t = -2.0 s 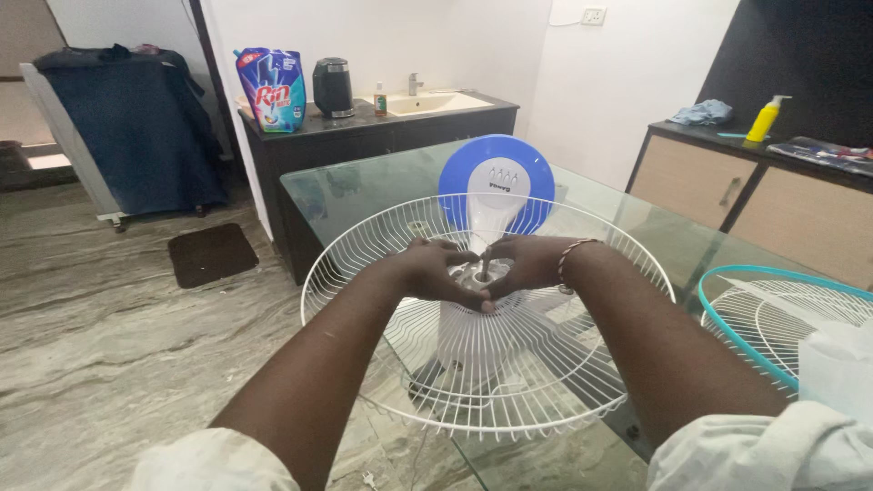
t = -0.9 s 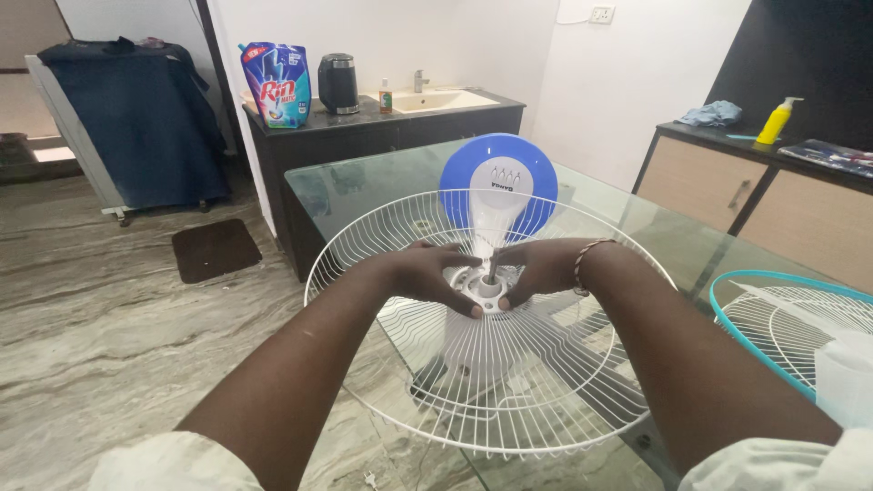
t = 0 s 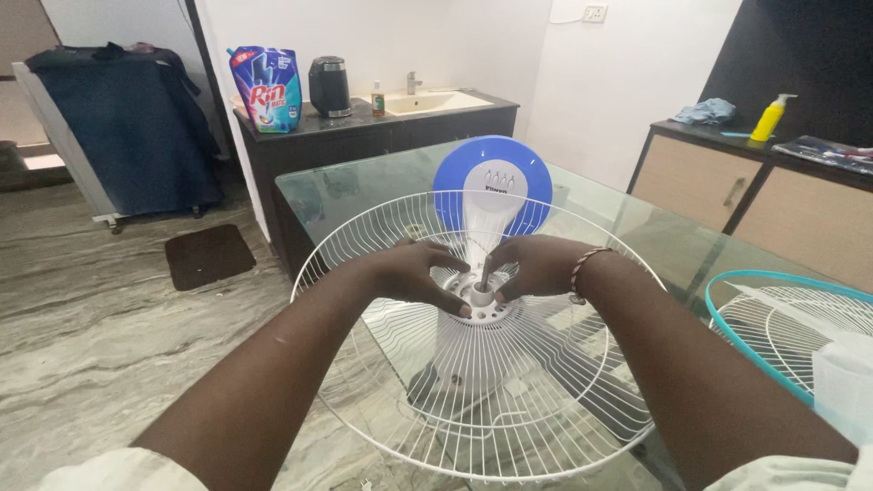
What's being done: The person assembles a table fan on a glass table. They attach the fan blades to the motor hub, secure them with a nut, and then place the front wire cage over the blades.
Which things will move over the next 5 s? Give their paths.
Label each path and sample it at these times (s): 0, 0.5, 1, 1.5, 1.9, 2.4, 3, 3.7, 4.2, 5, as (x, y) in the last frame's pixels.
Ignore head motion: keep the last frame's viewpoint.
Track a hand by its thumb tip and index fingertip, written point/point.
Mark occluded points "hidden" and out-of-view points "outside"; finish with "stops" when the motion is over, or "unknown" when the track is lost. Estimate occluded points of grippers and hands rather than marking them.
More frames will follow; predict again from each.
white wire rear fan guard: (477, 327) (474, 322) (480, 322) (478, 321) (480, 322) (478, 317) (478, 320) (475, 310) (473, 310) (480, 320)
left hand: (465, 321)/(463, 271) (465, 314)/(464, 265) (463, 318)/(461, 268) (463, 315)/(458, 265) (459, 308)/(455, 264) (456, 297)/(458, 259) (461, 292)/(456, 258) (323, 245)/(323, 249) (340, 239)/(331, 251) (365, 242)/(364, 234)
right hand: (505, 303)/(490, 278) (498, 295)/(487, 268) (502, 298)/(486, 270) (500, 293)/(487, 269) (510, 291)/(497, 268) (509, 291)/(495, 270) (505, 280)/(484, 269) (637, 263)/(634, 260) (646, 280)/(644, 283) (677, 313)/(683, 321)

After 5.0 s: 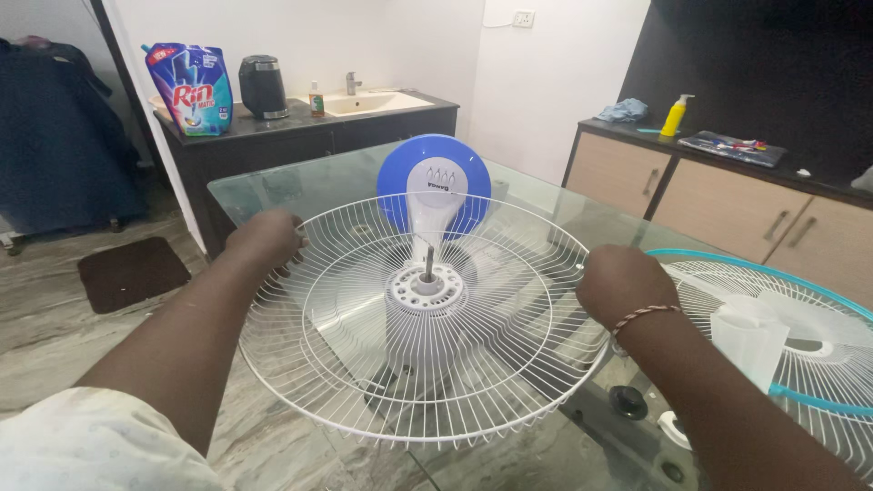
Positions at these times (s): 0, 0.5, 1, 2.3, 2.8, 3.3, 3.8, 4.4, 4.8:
white wire rear fan guard: (426, 308) (425, 309) (418, 307) (408, 295) (413, 296) (421, 298) (426, 302) (437, 304) (446, 305)
left hand: (304, 242)/(304, 234) (309, 235)/(276, 228) (264, 244)/(274, 246) (265, 247)/(267, 235) (264, 238)/(268, 228) (276, 246)/(311, 212) (416, 263)/(436, 239) (416, 288)/(425, 271) (354, 275)/(332, 220)
right hand: (597, 283)/(603, 291) (595, 305)/(601, 309) (587, 315)/(588, 328) (572, 313)/(561, 294) (561, 340)/(556, 340) (536, 368)/(531, 347) (453, 348)/(431, 292) (441, 359)/(444, 295) (497, 346)/(452, 292)

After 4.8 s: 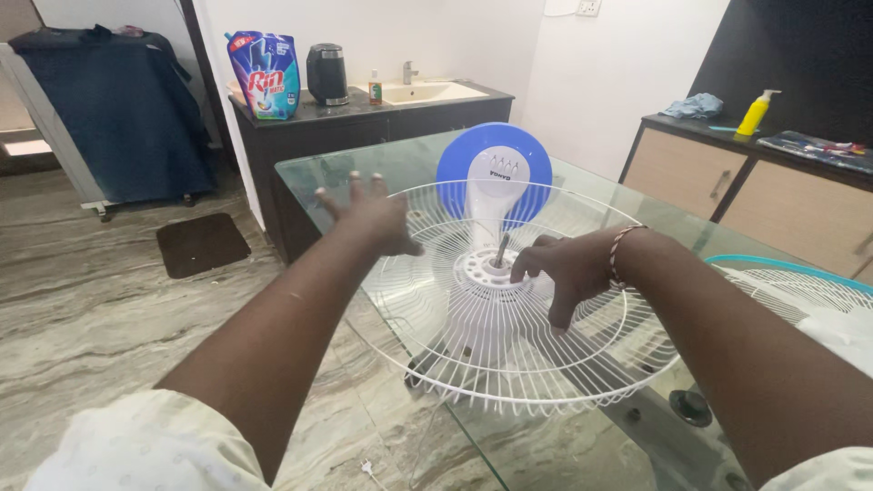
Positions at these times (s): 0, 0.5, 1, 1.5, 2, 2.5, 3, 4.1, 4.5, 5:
white wire rear fan guard: (511, 289) (505, 279) (498, 277) (508, 277) (497, 279) (491, 282) (491, 284) (492, 278) stops
blue and white table fan body: (490, 214) (490, 214) (470, 214) (476, 211) (464, 215) (460, 215) (465, 213) (449, 213) stops
left hand: (421, 254)/(402, 200) (345, 224)/(352, 237) (335, 251)/(347, 258) (359, 277)/(371, 288) (350, 294)/(360, 297) (334, 280)/(338, 290) (342, 235)/(321, 246) (332, 258)/(329, 244) (340, 271)/(324, 253) (326, 264)/(324, 252)
right hand: (563, 333)/(517, 277) (582, 312)/(517, 273) (589, 276)/(517, 264) (584, 272)/(517, 263) (515, 291)/(493, 269) (495, 296)/(491, 273) (498, 304)/(501, 270) (640, 247)/(638, 262) (654, 235)/(654, 240) (646, 231)/(640, 234)

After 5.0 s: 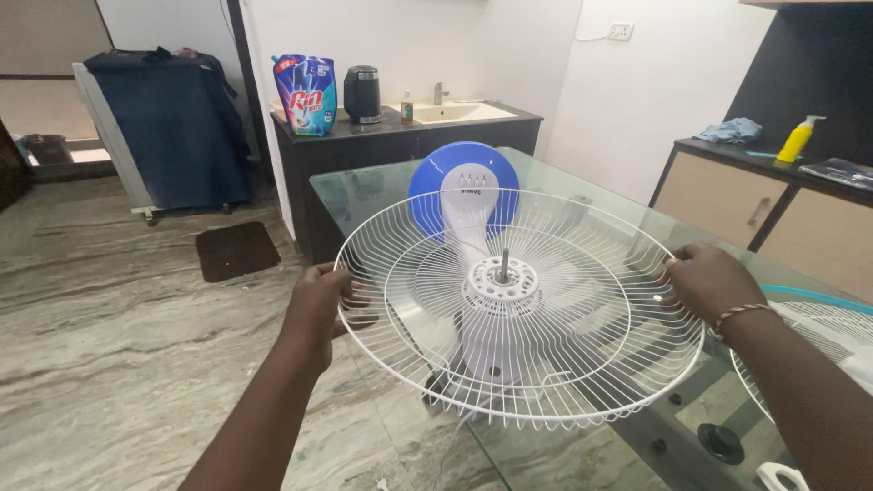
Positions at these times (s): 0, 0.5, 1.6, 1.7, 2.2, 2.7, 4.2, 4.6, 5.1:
white wire rear fan guard: (516, 300) (518, 311) (516, 307) (516, 309) (512, 310) (513, 316) (480, 305) (467, 291) (480, 283)
left hand: (349, 281)/(348, 268) (344, 290)/(349, 299) (347, 275)/(357, 310) (346, 274)/(356, 307) (355, 262)/(358, 270) (439, 259)/(430, 231) (494, 282)/(483, 269) (498, 293)/(475, 271) (506, 290)/(482, 271)
right hand: (671, 261)/(665, 264) (649, 250)/(643, 253) (647, 253)/(633, 241) (647, 255)/(634, 242) (645, 265)/(638, 257) (551, 285)/(549, 262) (515, 299)/(512, 301) (567, 308)/(558, 284) (738, 404)/(739, 387)

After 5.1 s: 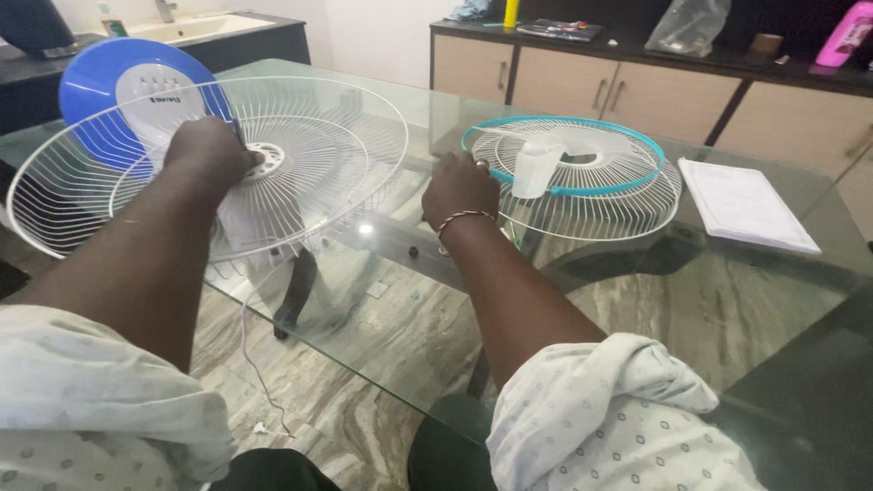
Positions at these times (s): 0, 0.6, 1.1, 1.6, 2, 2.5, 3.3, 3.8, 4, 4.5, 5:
white wire rear fan guard: (232, 166) (236, 170) (226, 166) (232, 172) (245, 177) (243, 175) (259, 179) stops
white plastic lock nut: hidden hidden (448, 120) (236, 103) (234, 131) (232, 160) (247, 156) stops
left hand: (262, 165)/(233, 156) (259, 169)/(234, 166) (257, 161)/(235, 160) (260, 163)/(244, 151) (260, 169)/(249, 162) (244, 172)/(238, 169) (244, 188)/(234, 161) (236, 190)/(239, 144) stops
right hand: (442, 178)/(445, 170) (471, 255)/(475, 248) (430, 131)/(459, 114) (225, 114)/(250, 78) (228, 141)/(245, 127) (212, 151)/(236, 120) (253, 173)/(242, 137) (237, 182)/(250, 139) (230, 182)/(259, 139) (243, 184)/(278, 148) (244, 182)/(279, 149)

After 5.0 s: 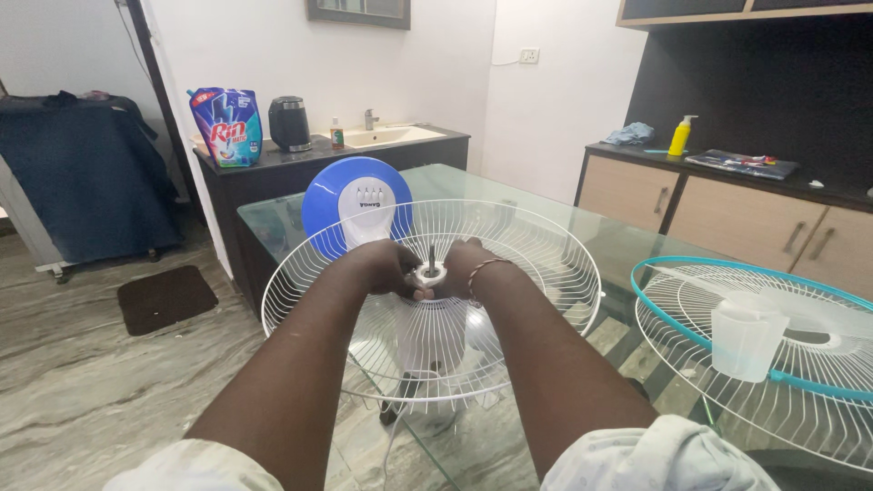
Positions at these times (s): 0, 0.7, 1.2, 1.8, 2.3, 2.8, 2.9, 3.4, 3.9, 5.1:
left hand: (417, 302)/(419, 271) (424, 301)/(409, 254) (421, 298)/(416, 259) (421, 298)/(415, 260) (421, 295)/(416, 263) (421, 297)/(408, 271) (420, 287)/(409, 271) (412, 278)/(407, 266) (415, 283)/(408, 267) (416, 291)/(410, 272)
right hand: (426, 299)/(459, 269) (427, 302)/(459, 260) (427, 303)/(439, 256) (432, 301)/(468, 264) (423, 300)/(454, 262) (430, 298)/(463, 275) (431, 299)/(464, 275) (430, 302)/(456, 275) (436, 307)/(454, 273) (433, 309)/(444, 260)

